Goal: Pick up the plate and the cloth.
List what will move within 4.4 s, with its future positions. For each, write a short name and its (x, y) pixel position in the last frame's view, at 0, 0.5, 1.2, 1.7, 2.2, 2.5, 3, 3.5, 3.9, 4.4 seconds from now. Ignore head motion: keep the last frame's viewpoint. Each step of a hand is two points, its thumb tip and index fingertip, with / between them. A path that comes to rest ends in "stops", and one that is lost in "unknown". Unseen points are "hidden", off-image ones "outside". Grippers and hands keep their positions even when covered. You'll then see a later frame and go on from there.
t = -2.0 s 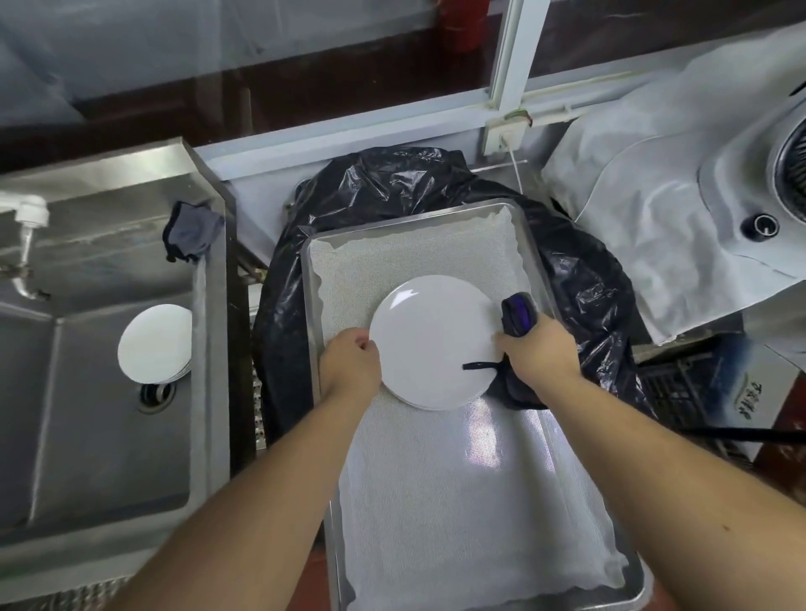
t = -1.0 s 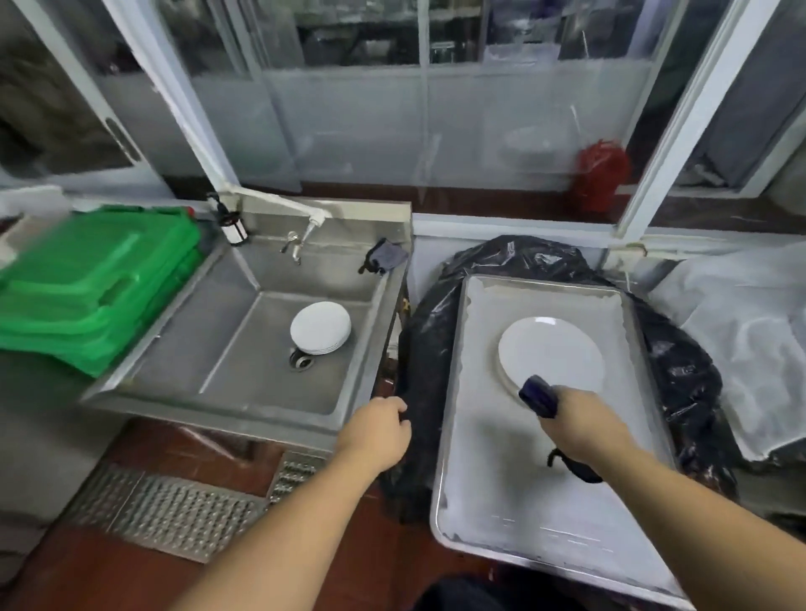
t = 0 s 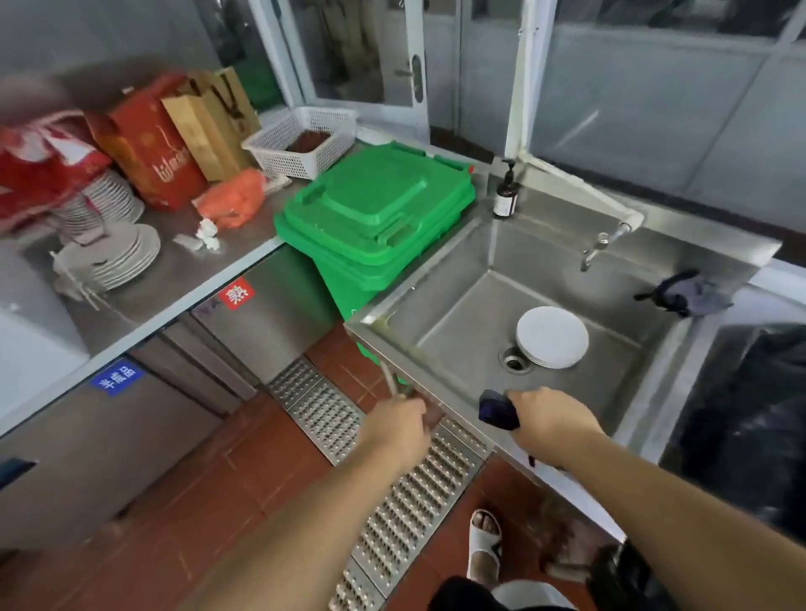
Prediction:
white round plate: (552, 336) (552, 336) (552, 336) (552, 336) (552, 334) (552, 334) (552, 334) (539, 321) (522, 303) (519, 273)
dark grey cloth: (500, 411) (518, 330) (545, 341) (562, 368) (573, 378) (575, 386) (573, 393) (572, 391) (560, 366) (561, 292)
left hand: (426, 423)/(421, 416) (444, 333)/(443, 330) (476, 318)/(478, 320) (507, 329)/(507, 337) (522, 342)/(520, 341) (523, 342)/(518, 342) (523, 340)/(522, 343) (519, 324)/(522, 323) (507, 305)/(510, 306) (499, 273)/(504, 256)
right hand: (518, 422)/(513, 416) (529, 329)/(529, 332) (548, 330)/(544, 349) (567, 362)/(566, 365) (577, 373)/(577, 374) (578, 380)/(579, 381) (576, 386)/(577, 387) (576, 384)/(578, 387) (563, 359)/(566, 361) (567, 279)/(568, 280)

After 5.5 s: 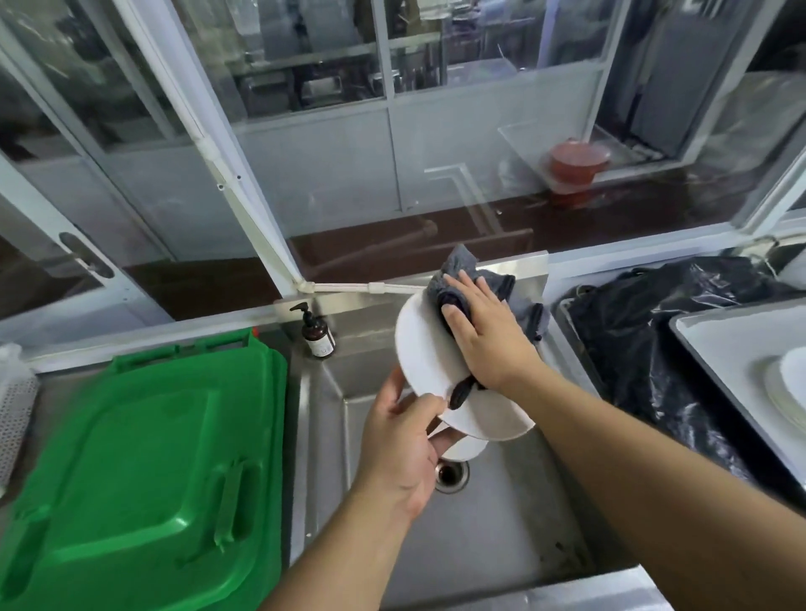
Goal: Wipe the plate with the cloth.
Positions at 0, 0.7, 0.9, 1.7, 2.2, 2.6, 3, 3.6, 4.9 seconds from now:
white round plate: (460, 365) (480, 375) (476, 372) (450, 355) (437, 350) (446, 364) (441, 362) (451, 371) (437, 360)
dark grey cloth: (466, 302) (451, 331) (453, 301) (509, 346) (505, 351) (517, 360) (509, 350) (516, 353) (496, 374)
left hand: (446, 405)/(443, 360) (450, 401)/(443, 351) (458, 410)/(449, 358) (432, 403)/(420, 354) (398, 363)/(419, 359) (414, 373)/(405, 371) (395, 356)/(408, 359) (399, 365)/(397, 362) (396, 365)/(413, 379)
right hand: (447, 303)/(443, 273) (416, 345)/(412, 298) (429, 311)/(434, 263) (495, 329)/(492, 323) (497, 329)/(493, 331) (501, 340)/(496, 338) (497, 327)/(493, 325) (500, 329)/(496, 331) (488, 350)/(484, 350)

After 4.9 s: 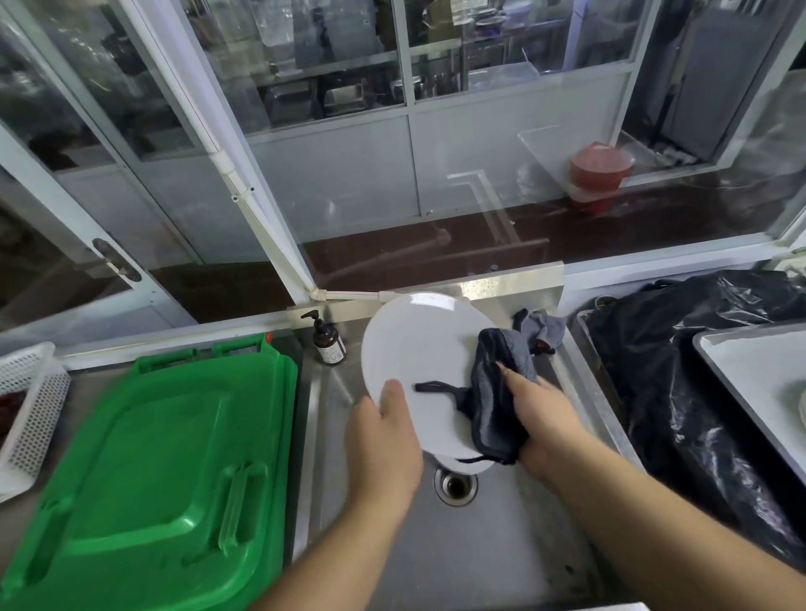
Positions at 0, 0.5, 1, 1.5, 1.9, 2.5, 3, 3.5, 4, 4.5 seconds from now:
white round plate: (437, 375) (443, 380) (440, 376) (480, 398) (447, 379) (460, 400) (461, 421) (451, 407) (444, 379) (460, 396)
dark grey cloth: (497, 392) (513, 382) (485, 402) (455, 360) (472, 370) (454, 366) (487, 409) (534, 406) (523, 411) (551, 398)
left hand: (392, 381)/(411, 396) (398, 399)/(401, 383) (429, 405)/(422, 377) (456, 427)/(454, 410) (434, 416)/(431, 389) (466, 436)/(462, 398) (469, 465)/(463, 390) (390, 389)/(393, 383) (398, 394)/(398, 375) (402, 400)/(411, 374)
right hand: (490, 367)/(486, 366) (499, 361)/(497, 361) (476, 395)/(490, 364) (448, 383)/(427, 327) (462, 362)/(462, 328) (445, 345)/(436, 314) (455, 377)/(463, 383) (511, 382)/(494, 373) (496, 369)/(479, 377) (522, 363)/(502, 378)

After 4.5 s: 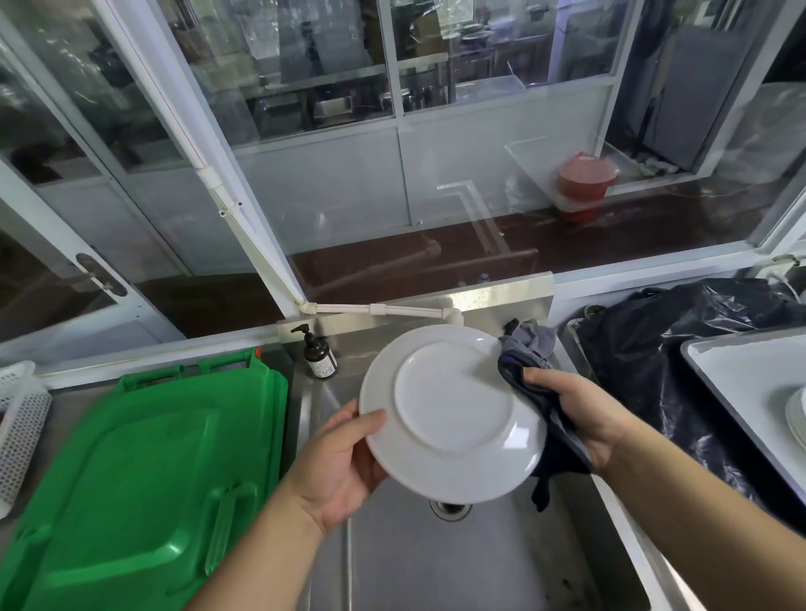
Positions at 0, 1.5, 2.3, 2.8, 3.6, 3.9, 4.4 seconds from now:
white round plate: (452, 413) (439, 389) (436, 400) (437, 388) (433, 388) (431, 384) (468, 418)
dark grey cloth: (543, 415) (513, 436) (512, 450) (518, 421) (500, 412) (481, 406) (460, 343)
left hand: (393, 419)/(402, 392) (414, 426)/(411, 394) (420, 428)/(423, 409) (396, 412)/(403, 386) (431, 427)/(438, 405) (436, 421)/(446, 396) (463, 458)/(471, 435)
right hand: (513, 379)/(494, 394) (492, 383)/(464, 396) (487, 396)/(454, 414) (496, 369)/(468, 386) (485, 377)/(489, 387) (453, 424)/(451, 380) (445, 339)/(439, 334)

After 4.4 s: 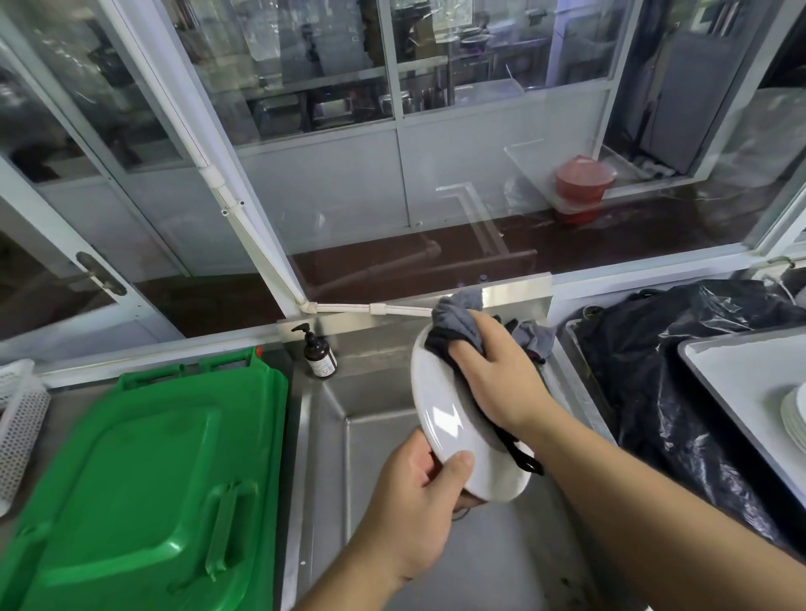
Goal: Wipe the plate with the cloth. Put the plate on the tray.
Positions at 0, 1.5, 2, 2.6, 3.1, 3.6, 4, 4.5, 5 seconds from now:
white round plate: (470, 413) (456, 408) (461, 424) (543, 506) outside hidden hidden hidden outside
dark grey cloth: (462, 340) (515, 434) (541, 445) outside outside hidden hidden hidden outside
left hand: (465, 453)/(473, 431) (440, 481)/(474, 424) (388, 434)/(404, 429) (452, 462)/(469, 459) outside outside unknown
right hand: (448, 336)/(441, 331) (496, 400)/(490, 390) (512, 417)/(506, 399) (626, 544)/(628, 533) outside unknown

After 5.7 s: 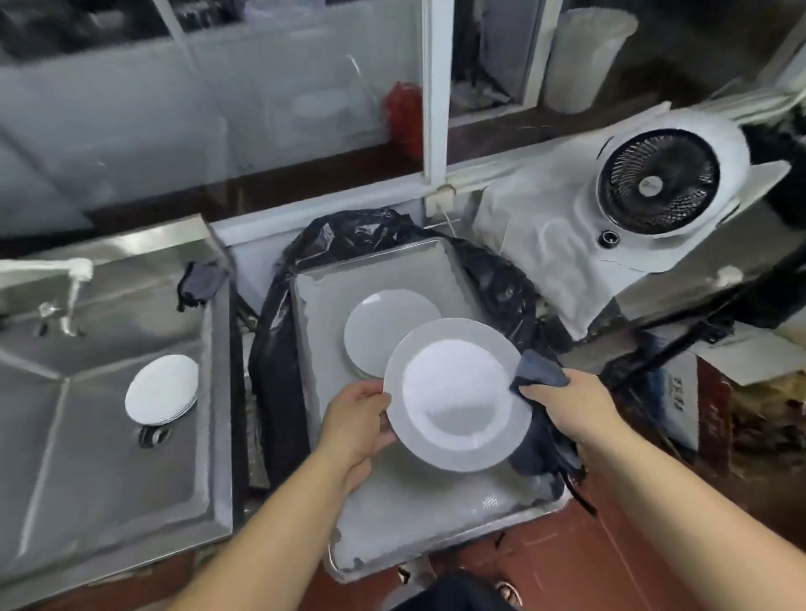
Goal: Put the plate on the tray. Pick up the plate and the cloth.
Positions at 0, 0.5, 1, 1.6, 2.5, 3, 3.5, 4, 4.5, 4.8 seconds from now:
white round plate: (457, 393) (407, 345) (397, 335) (396, 332) (397, 333) (397, 333) hidden hidden hidden hidden
dark grey cloth: (542, 418) (473, 354) (455, 345) (460, 342) (443, 377) (183, 555) outside outside (14, 456) (28, 444)
left hand: (388, 401)/(390, 389) (348, 360)/(354, 347) (341, 342)/(352, 344) (340, 338)/(352, 335) (294, 426)/(297, 428) outside outside outside outside outside
right hand: (521, 382)/(528, 385) (453, 330)/(464, 331) (439, 320)/(452, 320) (444, 321)/(454, 322) (424, 363)/(433, 364) (189, 567)/(194, 556) outside outside (2, 451)/(15, 459) (22, 424)/(25, 442)

